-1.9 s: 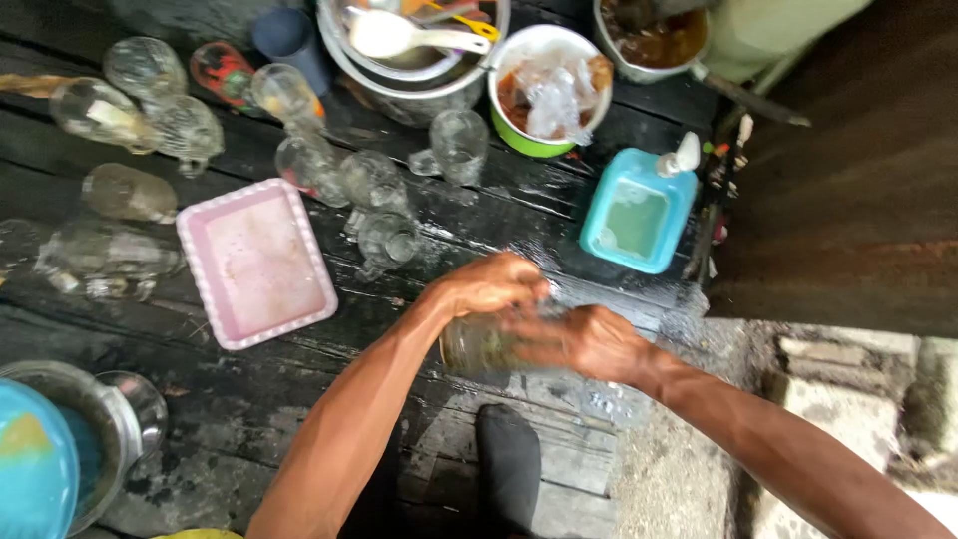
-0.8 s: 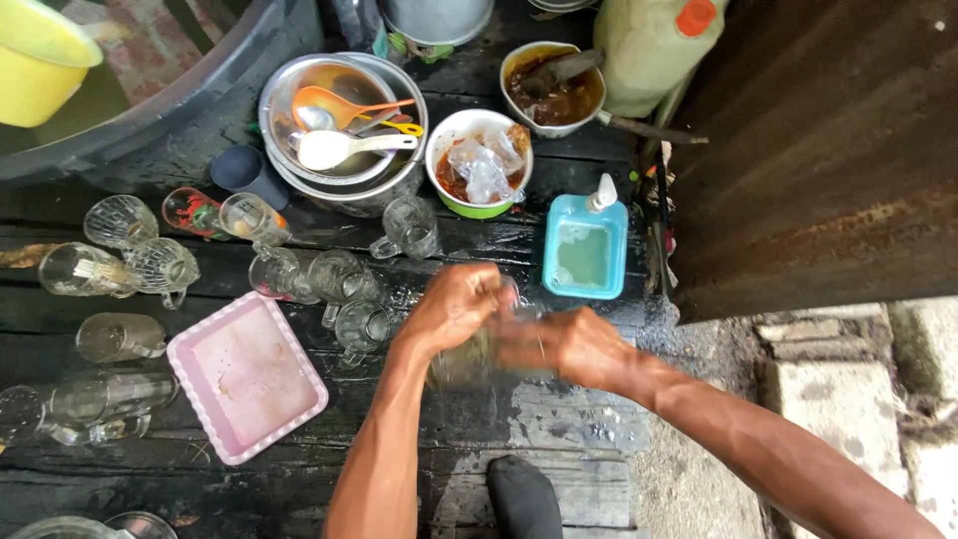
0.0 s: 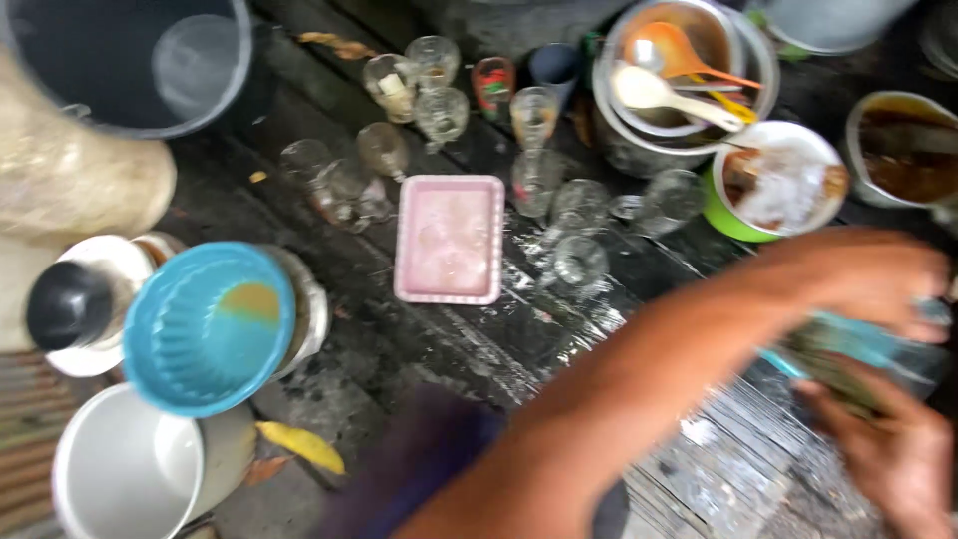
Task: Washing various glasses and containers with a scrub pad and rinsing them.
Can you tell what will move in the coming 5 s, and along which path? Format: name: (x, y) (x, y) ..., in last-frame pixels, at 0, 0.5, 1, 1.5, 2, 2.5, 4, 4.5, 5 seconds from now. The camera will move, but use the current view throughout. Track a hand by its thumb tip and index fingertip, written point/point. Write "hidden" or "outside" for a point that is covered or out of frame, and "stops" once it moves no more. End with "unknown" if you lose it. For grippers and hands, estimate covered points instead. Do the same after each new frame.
green scrub pad: (831, 367) (657, 376) (674, 376) (820, 379) (808, 334) (755, 321) (781, 292) (792, 315) (718, 276)
clear glass mug: (853, 352) (697, 384) (729, 383) (761, 370) (750, 359) (732, 313) (773, 279) (796, 301) (716, 261)
clear glass mug: (668, 202) (668, 202) (668, 202) (668, 202) (668, 202) (668, 202) (668, 202) (710, 225) (682, 174)
left hand: (861, 308)/(830, 284) (773, 383)/(734, 369) (767, 341)/(744, 348) (728, 313)/(722, 337) (718, 320)/(704, 356) (701, 301)/(691, 341) (660, 225)/(656, 218) (699, 236)/(685, 235) (665, 201)/(653, 212)
right hand: (816, 395)/(828, 374) (747, 441)/(694, 399) (714, 437)/(697, 400) (802, 370)/(813, 357) (799, 334)/(784, 331) (711, 365)/(725, 322) (782, 284)/(767, 269) (799, 311)/(787, 297) (723, 265)/(717, 254)

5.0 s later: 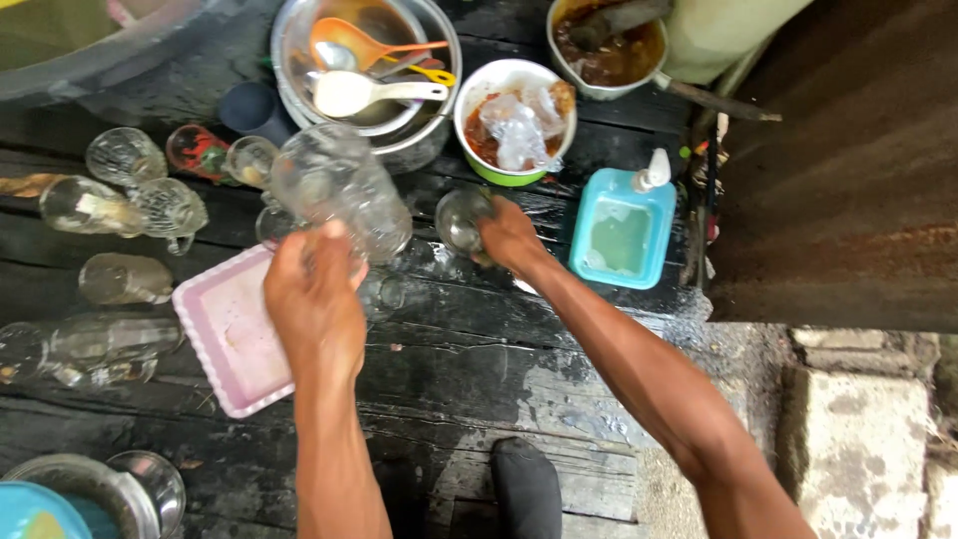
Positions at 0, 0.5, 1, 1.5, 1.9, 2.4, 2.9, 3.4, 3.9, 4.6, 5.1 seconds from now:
green scrub pad: (484, 228) (538, 231) (536, 331) (512, 363) (498, 383) (514, 369) (541, 337) (557, 262) (516, 262) (517, 282) (536, 292)
clear glass mug: (464, 223) (443, 195) stops
clear glass mug: (341, 192) (454, 259) (532, 312) (554, 334) (516, 376) (513, 361) (538, 330) (526, 297) (510, 301) (500, 278) (525, 310)
left hand: (338, 229)/(347, 238) (455, 294)/(448, 298) (534, 305)/(535, 283) (543, 309)/(549, 309) (542, 320)/(526, 346) (530, 301)/(523, 319) (529, 291)/(525, 298) (503, 276)/(516, 296) (490, 286)/(512, 300) (465, 278)/(485, 302) (490, 294)/(502, 292)
right hand: (479, 218)/(473, 208) (552, 191)/(539, 205) (557, 348)/(525, 315) (533, 382)/(508, 348) (560, 381)/(515, 385) (561, 391)/(513, 391) (546, 366)/(538, 343) (549, 276)/(547, 261) (525, 265)/(519, 246) (519, 312)/(513, 279) (548, 259)/(526, 266)

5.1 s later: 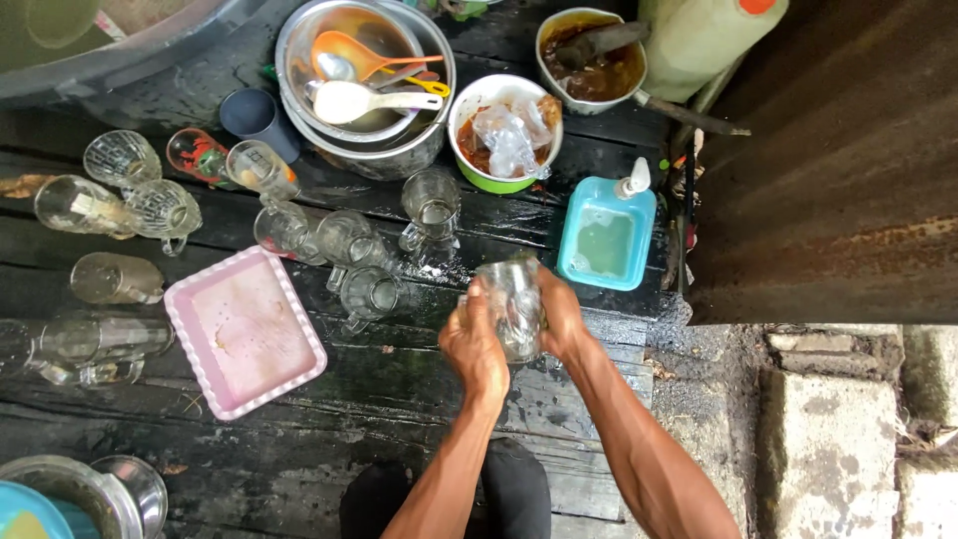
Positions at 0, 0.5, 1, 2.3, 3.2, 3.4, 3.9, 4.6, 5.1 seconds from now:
green scrub pad: (521, 292) (536, 301) (525, 211) (597, 205) (619, 239) (632, 255) (625, 281) (486, 373) (556, 332)
clear glass mug: (510, 310) (520, 272) (503, 222) (494, 216) stops
clear glass mug: (108, 335) (108, 335) (108, 335) (79, 346) (122, 377) (382, 344) (563, 277) (505, 368) (553, 314)
left hand: (477, 293)/(488, 292) (520, 310)/(503, 302) (488, 256)/(470, 223) (97, 378)/(95, 385) (98, 423)/(89, 441) (353, 348)/(352, 354) (576, 289)/(559, 282) (561, 329)/(538, 334) (566, 271)/(554, 284)
right hand: (533, 262)/(512, 269) (533, 269)/(518, 251) (512, 215)/(508, 206) (604, 211)/(592, 207) (623, 241)/(615, 210) (636, 265)/(617, 231) (614, 296)/(609, 255) (551, 386)/(512, 372) (573, 366)/(538, 335)

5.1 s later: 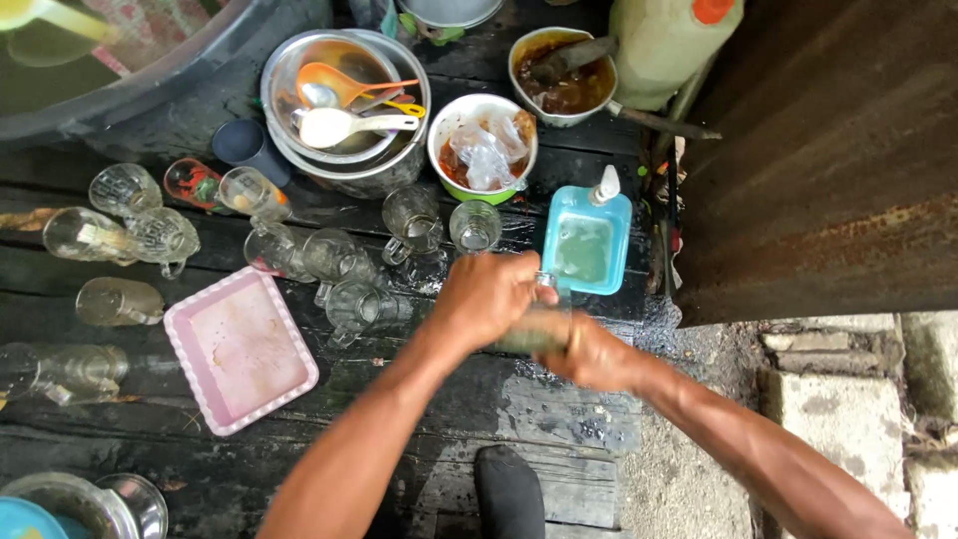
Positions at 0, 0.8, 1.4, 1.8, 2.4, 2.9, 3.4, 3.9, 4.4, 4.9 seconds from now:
green scrub pad: (531, 334) (484, 367) (481, 357) (538, 335) hidden hidden (553, 260) (594, 241) (613, 255) (643, 285)
clear glass mug: (531, 317) (507, 354) (502, 343) (533, 330) (517, 292) (507, 275) (516, 265) stops
tall clear glass mug: (63, 371) (63, 371) (63, 371) (63, 371) (63, 371) (63, 371) (36, 366) (24, 378) (263, 329) (519, 367)
left hand: (537, 274)/(526, 287) (537, 311)/(515, 320) (539, 308)/(511, 308) (523, 302)/(519, 314) (446, 286)/(431, 275) (217, 295)/(182, 299) (60, 362)/(43, 401) (3, 399)/(31, 406) (174, 329)/(193, 330) (485, 334)/(500, 346)
right hand: (548, 367)/(514, 337) (564, 374)/(517, 364) (536, 369)/(506, 345) (533, 369)/(513, 341) (510, 319)/(514, 310) (502, 304)/(498, 273) (533, 268)/(547, 246) (593, 247)/(592, 231) (602, 256)/(608, 237) (636, 288)/(639, 271)

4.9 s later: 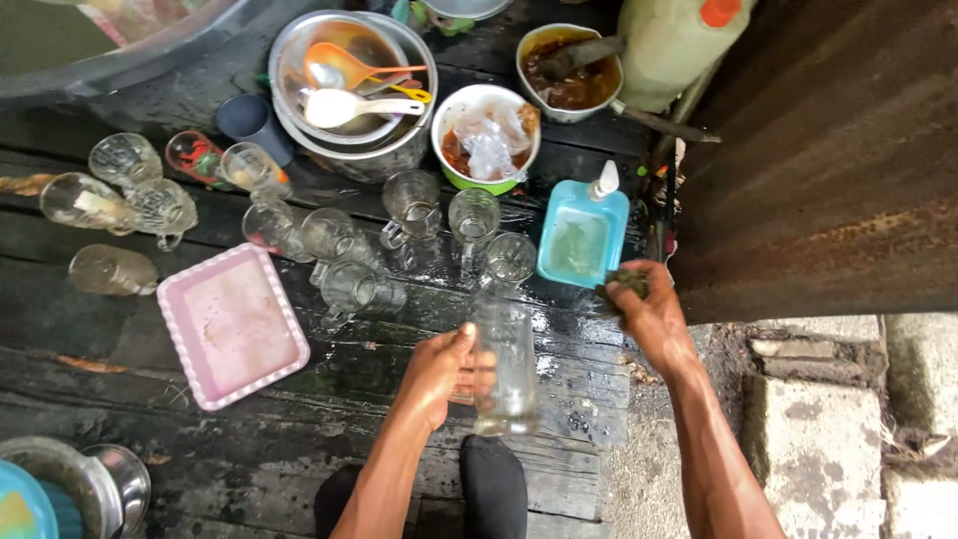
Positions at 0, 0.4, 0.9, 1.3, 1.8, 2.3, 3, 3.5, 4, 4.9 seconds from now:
green scrub pad: (626, 284) (535, 363) (529, 383) (529, 403) (551, 347) (607, 303) (582, 331) (510, 318) (516, 333) (526, 357)
tall clear glass mug: (503, 364) (511, 346) (501, 353) (483, 367) (528, 350) (525, 340) (514, 307) (502, 292) (495, 285) (495, 351)
left hand: (469, 329)/(485, 342) (495, 325)/(473, 340) (498, 317)/(485, 322) (510, 319)/(495, 332) (529, 328)/(517, 338) (502, 293)/(499, 332) (496, 302)/(499, 317) (466, 295)/(496, 314) (478, 296)/(484, 293) (504, 385)/(481, 388)
right hand: (618, 286)/(622, 270) (561, 378)/(513, 323) (534, 397)/(481, 349) (514, 405)/(480, 373) (521, 392)/(496, 353) (569, 300)/(588, 280) (551, 313)/(568, 295) (503, 338)/(494, 303) (496, 328)/(526, 282) (548, 326)/(487, 343)

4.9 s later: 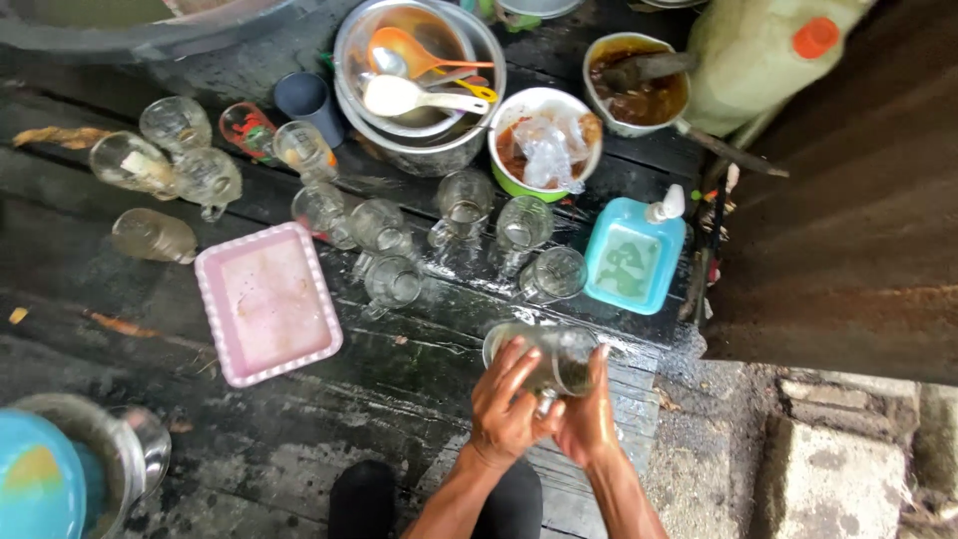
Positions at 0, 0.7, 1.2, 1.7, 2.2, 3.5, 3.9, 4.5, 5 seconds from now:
green scrub pad: (576, 371) (483, 287) (486, 263) (677, 237) (651, 246) (690, 364) (648, 420) (650, 430) (658, 395)
tall clear glass mug: (539, 359) (465, 301) (464, 277) (479, 275) stops
brownish cloudy glass mug: (154, 237) (154, 237) (154, 237) (161, 234) (149, 251) (679, 341) (641, 369) (666, 408) (665, 395)
left hand: (559, 400)/(530, 398) (447, 388)/(428, 364) (216, 304)/(186, 311) (183, 245)/(191, 256) (116, 255)/(117, 266) (651, 366)/(643, 372) (646, 344)/(641, 339) (687, 388)/(662, 380) (680, 379)/(651, 372)
right hand: (603, 343)/(537, 351) (469, 300)/(474, 282) (465, 267)/(483, 256) (688, 227)/(686, 219) (640, 268)/(652, 255) (697, 357)/(688, 349) (643, 415)/(642, 386) (651, 414)/(631, 392) (631, 424)/(620, 407)

